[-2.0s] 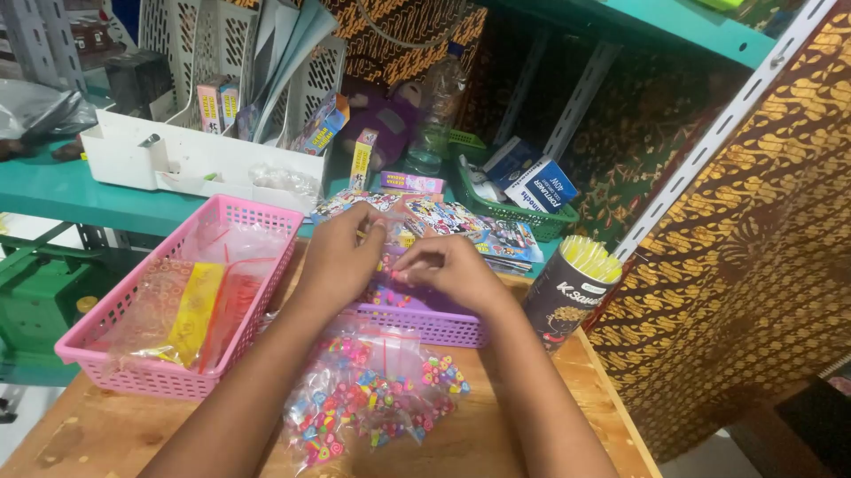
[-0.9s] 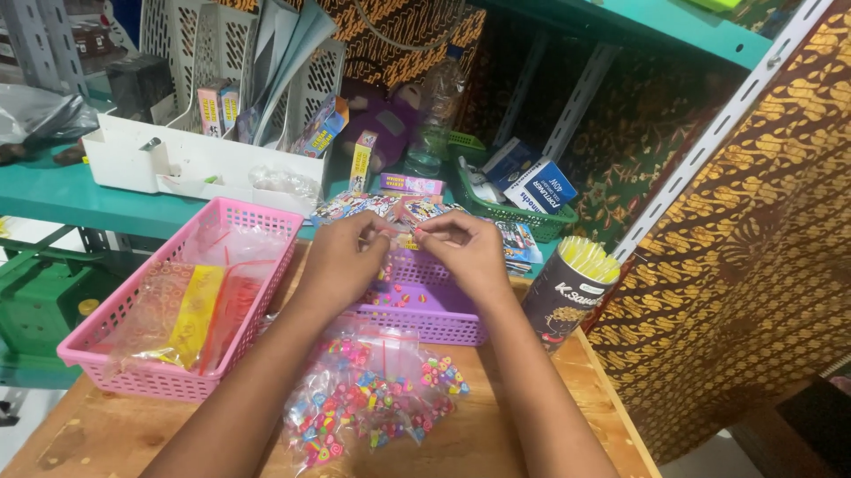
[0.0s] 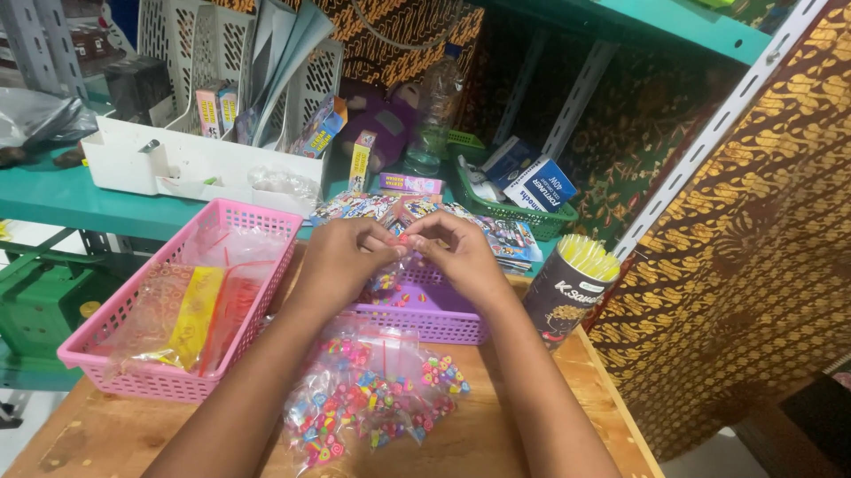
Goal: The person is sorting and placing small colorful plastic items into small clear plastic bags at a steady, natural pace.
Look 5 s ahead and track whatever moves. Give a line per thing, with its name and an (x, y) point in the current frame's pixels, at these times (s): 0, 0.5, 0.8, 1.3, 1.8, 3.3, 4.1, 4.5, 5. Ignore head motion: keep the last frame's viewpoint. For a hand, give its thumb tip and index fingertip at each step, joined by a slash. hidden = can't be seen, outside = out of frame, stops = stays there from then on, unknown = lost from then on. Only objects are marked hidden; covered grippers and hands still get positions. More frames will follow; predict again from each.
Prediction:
small clear zip bag of colorful beads: (391, 270) (392, 274) (395, 277) (396, 279) (397, 271) (391, 250) (386, 252) (390, 254) (393, 260)
left hand: (395, 258)/(397, 248) (400, 259)/(400, 248) (401, 259)/(399, 247) (403, 262)/(404, 249) (403, 251)/(406, 242) (384, 230)/(388, 226) (380, 232)/(383, 227) (381, 234)/(386, 228) (383, 238)/(387, 233)
right hand: (409, 240)/(408, 228) (413, 241)/(411, 250) (413, 248)/(405, 247) (414, 249)/(400, 248) (419, 255)/(413, 225) (411, 273)/(396, 268) (401, 310)/(395, 304) (398, 284)/(405, 280) (421, 243)/(424, 234)

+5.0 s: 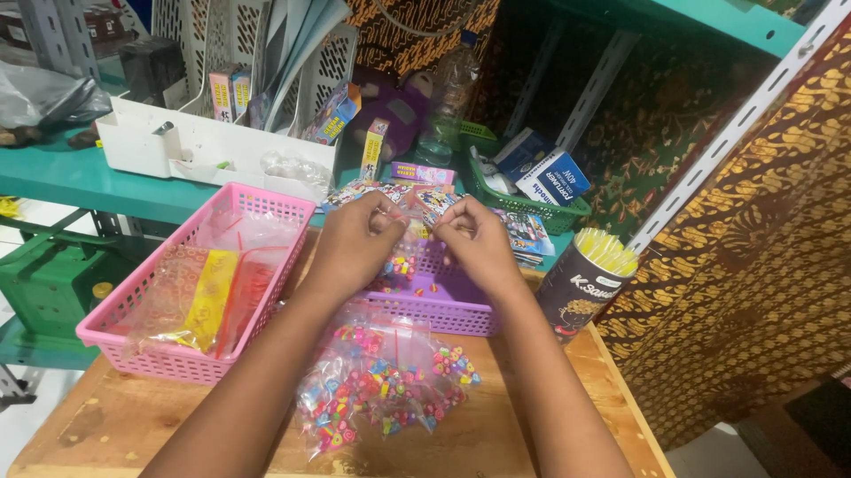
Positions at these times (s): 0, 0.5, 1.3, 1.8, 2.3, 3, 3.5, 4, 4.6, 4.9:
left hand: (398, 227)/(402, 222) (403, 233)/(404, 228) (404, 240)/(408, 234) (405, 240)/(407, 234) (411, 244)/(407, 236) (417, 245)/(405, 237) (416, 248)/(411, 242) (412, 245)/(413, 238) (429, 244)/(422, 235) (426, 237)/(420, 226)
right hand: (436, 232)/(439, 223) (445, 224)/(435, 210) (434, 224)/(420, 209) (432, 240)/(421, 219) (426, 232)/(420, 215) (429, 233)/(420, 226) (425, 235)/(412, 229) (416, 239)/(411, 239) (433, 234)/(423, 241) (429, 237)/(417, 223)

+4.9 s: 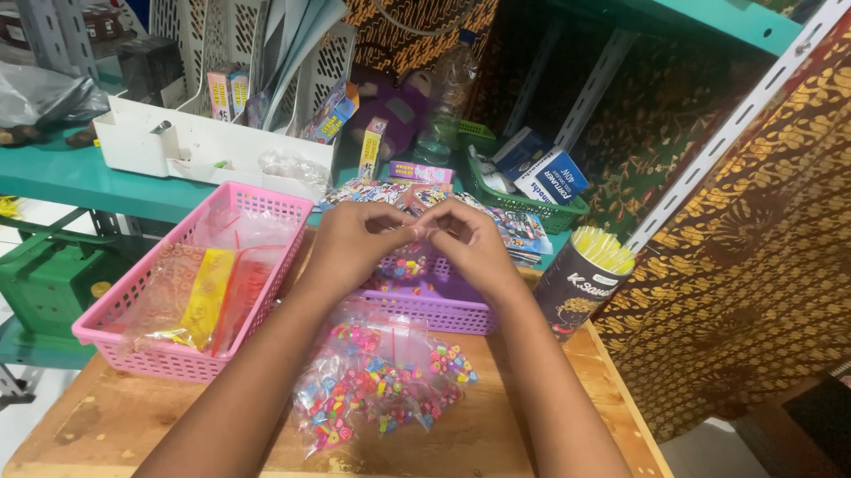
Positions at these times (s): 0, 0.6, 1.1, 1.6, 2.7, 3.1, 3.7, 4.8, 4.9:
small clear zip bag of colorful beads: (408, 258) (411, 240) (410, 243) (412, 247) (412, 259) (412, 255) (452, 257) (405, 371) (401, 369)
left hand: (423, 235)/(418, 225) (401, 217)/(411, 214) (403, 217)/(408, 213) (404, 227)/(408, 225) (410, 238)/(412, 237) (408, 233)/(411, 231) (438, 235)/(450, 212) (393, 343)/(376, 313) (392, 333)/(374, 313)
right hand: (426, 235)/(415, 221) (432, 227)/(420, 227) (434, 225)/(426, 226) (434, 229)/(426, 227) (430, 241)/(419, 238) (427, 235)/(424, 233) (457, 217)/(453, 214) (433, 335)/(418, 332) (431, 358)/(409, 352)

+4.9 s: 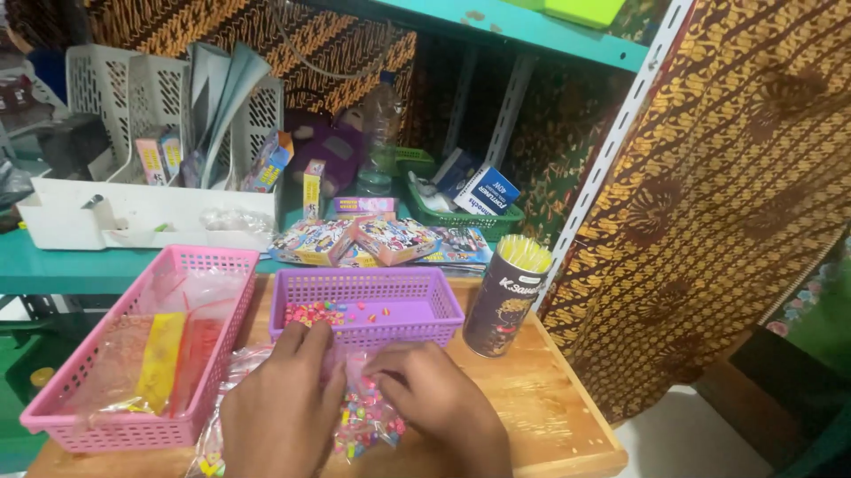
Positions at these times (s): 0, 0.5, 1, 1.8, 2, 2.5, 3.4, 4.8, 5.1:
small clear zip bag of colorful beads: (356, 396) (261, 397) (261, 397) (261, 397) (261, 397) hidden hidden hidden hidden
small clear zip bag: hidden hidden (195, 296) (211, 259) (257, 243) (373, 243) (366, 279) (379, 280) (381, 286)
left hand: (343, 364)/(325, 348) (122, 337)/(130, 324) (203, 305)/(196, 291) (192, 245)/(198, 246) (247, 227)/(247, 232) (355, 246)/(349, 225) (366, 275)/(358, 284) (378, 284)/(380, 275) (376, 300)/(384, 264)
right hand: (382, 379)/(362, 378) (296, 391)/(293, 387) (198, 307)/(200, 285) (225, 247)/(210, 218) (267, 241)/(261, 225) (389, 244)/(387, 242) (368, 281)/(369, 275) (386, 285)/(370, 283) (379, 288)/(374, 282)

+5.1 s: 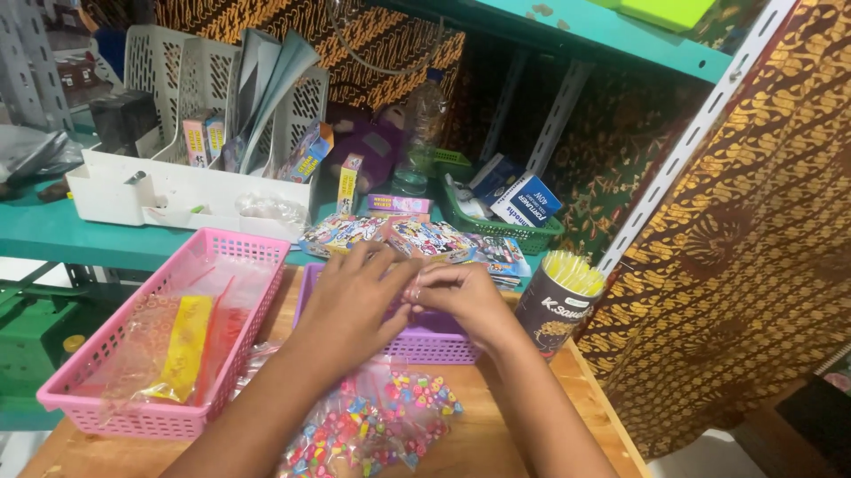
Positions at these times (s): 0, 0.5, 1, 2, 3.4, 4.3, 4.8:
small clear zip bag: (411, 295) (410, 292) (410, 289) (382, 287) (380, 277) (377, 278) (373, 265)
left hand: (404, 309)/(417, 271) (397, 298)/(405, 276) (398, 300)/(410, 262) (392, 305)/(376, 277) (396, 275)/(375, 268) (393, 284)/(371, 267) (391, 273)/(368, 257)
right hand: (408, 296)/(403, 290) (406, 290)/(409, 289) (410, 289)/(411, 281) (421, 316)/(428, 330) (406, 295)/(409, 338) (404, 304)/(419, 342) (408, 285)/(416, 330)

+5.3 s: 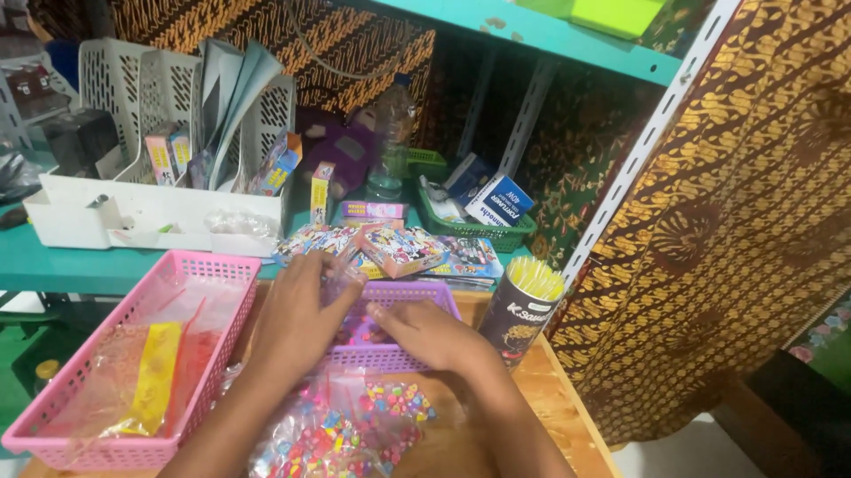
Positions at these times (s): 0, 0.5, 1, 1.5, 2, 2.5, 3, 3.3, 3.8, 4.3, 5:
small clear zip bag: (342, 284) (344, 286) (343, 283) (345, 285) (345, 287) (347, 290) (358, 306) (362, 308) (363, 309) (365, 305) (371, 298)
left hand: (362, 290)/(338, 273) (360, 294)/(338, 276) (362, 290)/(339, 278) (366, 292)/(340, 282) (363, 294)/(338, 282) (362, 293)/(340, 283) (366, 322)/(356, 295) (374, 329)/(365, 302) (375, 325)/(362, 301) (370, 318)/(365, 299) (350, 304)/(356, 297)
right hand: (373, 304)/(377, 342) (379, 287)/(374, 329) (379, 279)/(372, 318) (368, 296)/(369, 339) (374, 298)/(374, 343) (371, 297)/(375, 338) (393, 307)/(393, 305) (378, 305)/(381, 292) (378, 305)/(371, 301) (379, 304)/(369, 298) (394, 290)/(388, 282)

